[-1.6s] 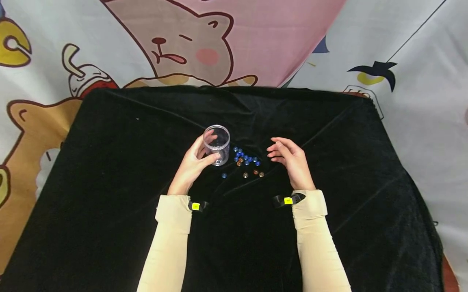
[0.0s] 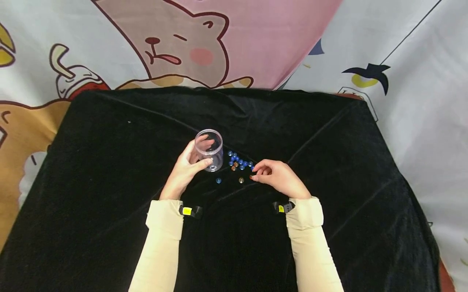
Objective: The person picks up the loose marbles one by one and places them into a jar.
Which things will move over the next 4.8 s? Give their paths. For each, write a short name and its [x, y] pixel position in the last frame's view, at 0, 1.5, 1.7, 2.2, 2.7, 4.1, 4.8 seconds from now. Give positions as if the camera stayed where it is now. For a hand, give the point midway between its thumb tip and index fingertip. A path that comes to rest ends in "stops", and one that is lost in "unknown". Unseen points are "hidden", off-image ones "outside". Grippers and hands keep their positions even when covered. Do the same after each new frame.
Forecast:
amber glass marble: [256, 177] [254, 170] [251, 165] [232, 152] [230, 146] [218, 143] [214, 167]
right hand: [260, 175] [260, 172] [257, 166] [239, 152] [235, 147] [221, 144] [222, 144]

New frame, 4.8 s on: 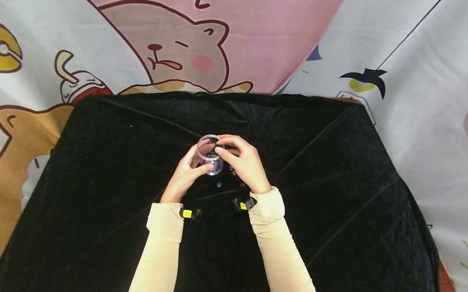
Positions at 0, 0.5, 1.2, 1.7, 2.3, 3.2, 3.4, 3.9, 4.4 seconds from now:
right hand: [222, 146] [229, 142] [247, 140] [247, 145] [242, 154] [245, 163] [245, 164] [245, 167] [247, 163]

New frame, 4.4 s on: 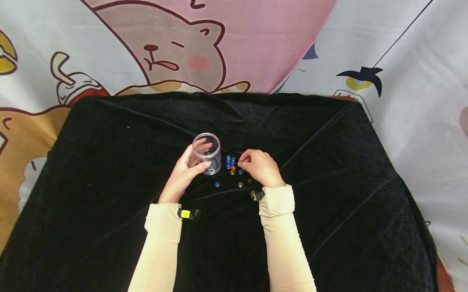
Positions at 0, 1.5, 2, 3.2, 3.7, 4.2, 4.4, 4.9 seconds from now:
blue glass marble: [240, 162] [225, 143] [222, 142] [216, 147] [216, 147] [216, 147] [217, 148] hidden
right hand: [244, 163] [229, 143] [226, 142] [220, 148] [219, 148] [220, 148] [220, 148] [222, 143]

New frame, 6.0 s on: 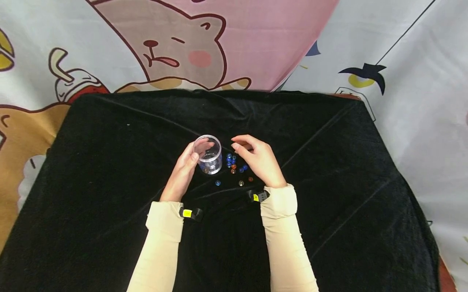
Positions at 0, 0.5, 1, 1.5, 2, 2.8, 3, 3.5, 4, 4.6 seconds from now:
blue glass marble: hidden hidden hidden hidden hidden [249, 166] [246, 165] [245, 165] [244, 164] [246, 154]
right hand: [239, 142] [241, 145] [247, 147] [244, 157] [248, 160] [253, 164] [252, 165] [250, 166] [249, 164] [249, 155]

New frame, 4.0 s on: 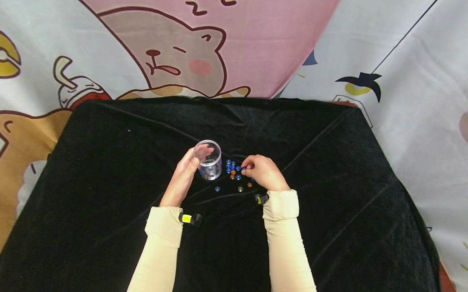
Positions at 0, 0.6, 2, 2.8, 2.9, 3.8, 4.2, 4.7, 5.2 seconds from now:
blue glass marble: [244, 169] [245, 160] [223, 145] [216, 151] [216, 151] [216, 152] hidden hidden hidden
right hand: [248, 169] [248, 160] [227, 144] [219, 151] [219, 151] [219, 153] [221, 145] [228, 143] [235, 147]

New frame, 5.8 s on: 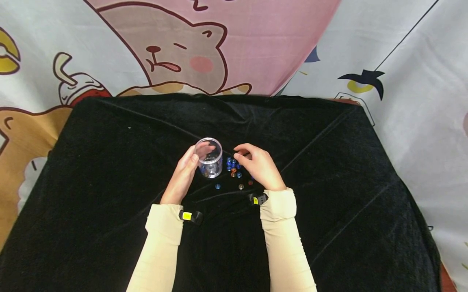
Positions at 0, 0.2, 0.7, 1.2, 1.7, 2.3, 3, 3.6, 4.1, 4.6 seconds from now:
dark blue glass marble: [238, 166] [238, 166] [238, 166] [238, 166] [238, 166] [238, 167] [240, 157] [231, 149] [226, 141] [218, 145]
right hand: [240, 152] [242, 155] [243, 161] [240, 165] [238, 166] [241, 168] [243, 158] [234, 149] [230, 141] [221, 145]

